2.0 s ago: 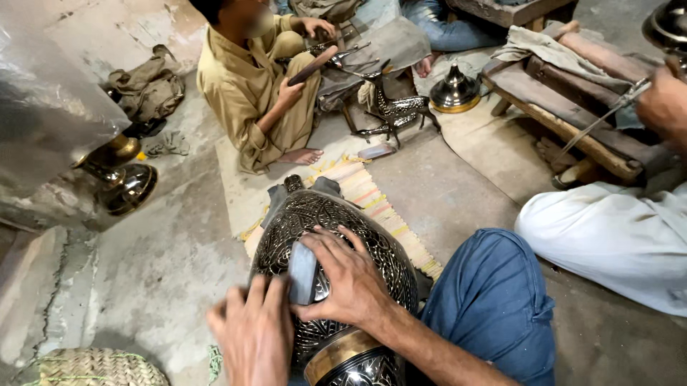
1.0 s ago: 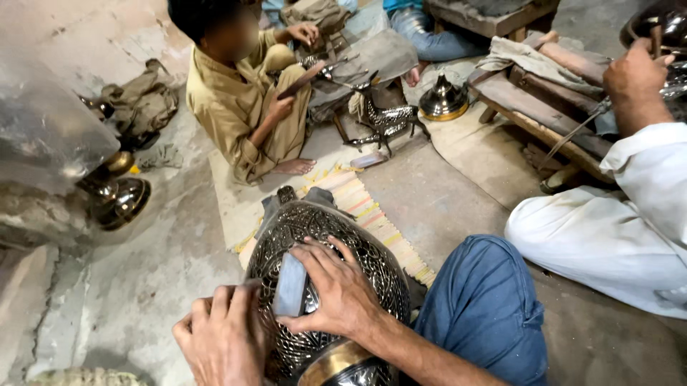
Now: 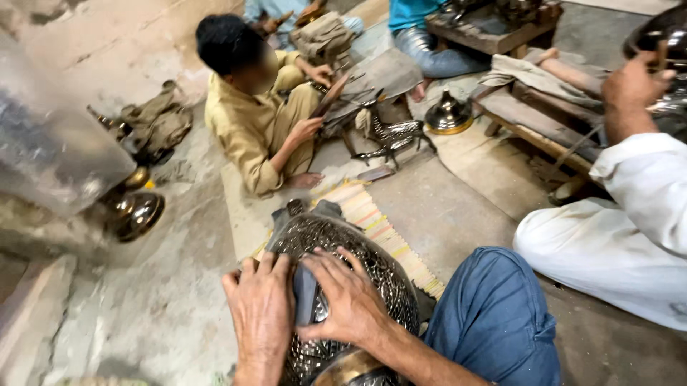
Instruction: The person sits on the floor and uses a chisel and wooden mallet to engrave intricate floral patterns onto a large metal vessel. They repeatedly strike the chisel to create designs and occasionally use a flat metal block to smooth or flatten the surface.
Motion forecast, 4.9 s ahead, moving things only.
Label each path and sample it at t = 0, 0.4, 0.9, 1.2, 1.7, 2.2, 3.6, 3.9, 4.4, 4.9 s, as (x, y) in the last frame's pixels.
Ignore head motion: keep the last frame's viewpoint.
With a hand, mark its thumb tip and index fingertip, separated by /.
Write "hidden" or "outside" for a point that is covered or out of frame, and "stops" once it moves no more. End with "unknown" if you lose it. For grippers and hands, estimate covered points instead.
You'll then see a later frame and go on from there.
flat gray block: (305, 294) (303, 289) (303, 286) (302, 290) (301, 287) (298, 288) (309, 291) (380, 283) (404, 354) (397, 355)
wooden mallet stick: hidden hidden hidden hidden hidden hidden hidden (460, 380) (460, 380) (474, 380)
small metal chisel: hidden hidden hidden hidden hidden hidden hidden (251, 368) outside (285, 363)
left hand: (285, 278)/(287, 262) (289, 305)/(289, 294) (286, 308)/(290, 280) (285, 293)/(289, 271) (287, 309)/(292, 285) (290, 311)/(293, 288) (294, 285)/(297, 258) (265, 361)/(253, 371) outside (292, 363)/(280, 343)
right hand: (302, 329)/(309, 254) (302, 326)/(308, 254) (300, 325)/(309, 250) (303, 327)/(306, 251) (303, 326)/(307, 250) (303, 329)/(309, 253) (306, 328)/(312, 247) (402, 304)/(418, 242) (447, 355)/(451, 306) outside/(447, 361)

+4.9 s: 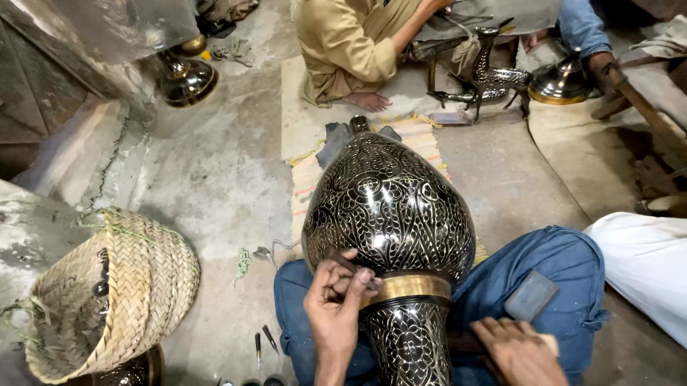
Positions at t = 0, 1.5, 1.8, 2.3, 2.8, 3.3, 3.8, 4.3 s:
wooden mallet stick: (499, 343) (442, 246) (458, 238) (458, 229) (470, 227) (465, 232) (466, 208) (445, 230)
small metal chisel: (352, 267) (356, 288) hidden hidden hidden hidden (368, 274) (360, 274)
left hand: (361, 269)/(349, 247) (381, 282)/(371, 262) (382, 282)/(371, 266) (365, 277)/(368, 266) (364, 276)/(368, 264) (367, 278)/(368, 269) (371, 267)/(369, 255) (361, 272)/(360, 258)
right hand: (491, 355)/(479, 319) (449, 259)/(427, 217) (447, 241)/(429, 216) (456, 228)/(450, 204) (452, 228)/(448, 212) (458, 233)/(448, 215) (456, 215)/(444, 188) (424, 239)/(416, 201)

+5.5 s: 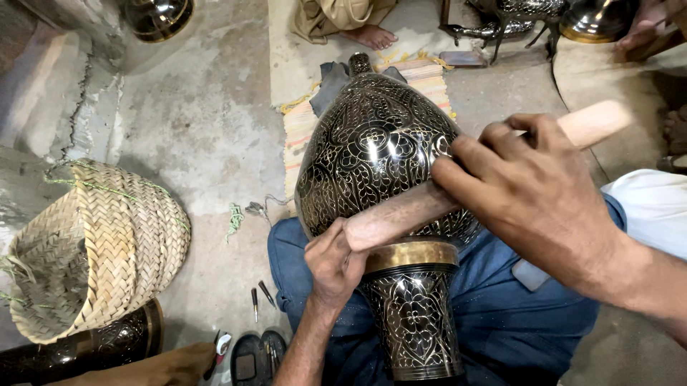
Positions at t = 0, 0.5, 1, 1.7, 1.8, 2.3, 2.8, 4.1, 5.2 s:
flat gray block: (531, 272) (531, 272) (531, 272) (531, 272) (531, 272) (531, 272) (544, 261) (354, 168) (382, 176)
wooden mallet stick: (478, 178) (471, 168) (436, 190) (436, 195) (468, 182) (500, 332) stops
small metal chisel: hidden (359, 236) (335, 249) (340, 250) (338, 249) (278, 268) (300, 270) (335, 319) hidden
small metal chisel: (254, 302) (254, 302) (254, 302) (254, 302) (254, 302) (254, 302) (254, 302) (227, 300) (371, 292)
left hand: (366, 234)/(358, 222) (367, 229)/(364, 229) (361, 233)/(355, 220) (360, 232)/(355, 217) (353, 229)/(350, 215) (288, 266)/(278, 253) (308, 271)/(300, 258) (243, 298)/(241, 295) (372, 290)/(373, 282)
right hand: (459, 189)/(451, 165) (453, 179)/(440, 142) (437, 186)/(436, 159) (445, 189)/(439, 162) (459, 193)/(451, 168) (528, 306)/(554, 269) (523, 282)/(564, 219) (360, 201)/(366, 130) (395, 290)/(394, 251)

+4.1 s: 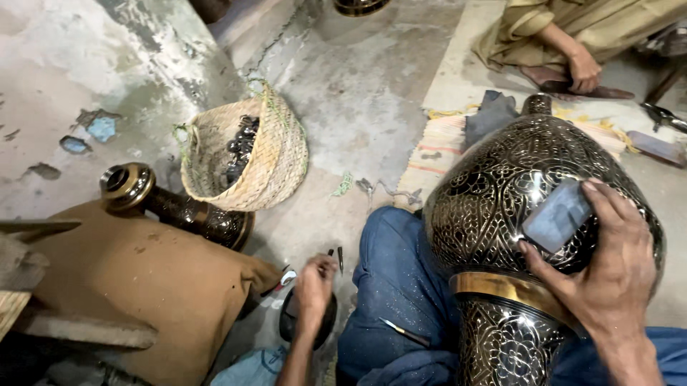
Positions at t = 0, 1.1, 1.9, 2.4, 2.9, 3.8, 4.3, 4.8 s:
flat gray block: (558, 216) (547, 232) stops
small metal chisel: (327, 261) (529, 348) (623, 352) (619, 352) (632, 353) (637, 352) (634, 353) (631, 355)
left hand: (336, 265)/(334, 262) (489, 334)/(498, 328) (561, 341)/(570, 329) (557, 342)/(568, 328) (572, 342)/(578, 329) (575, 342)/(582, 331) (572, 340)/(577, 330) (571, 342)/(576, 332)
right hand: (526, 247)/(589, 186) (526, 350)/(549, 314) (573, 348)/(580, 320) (586, 346)/(574, 331) (582, 341)/(575, 323) stops

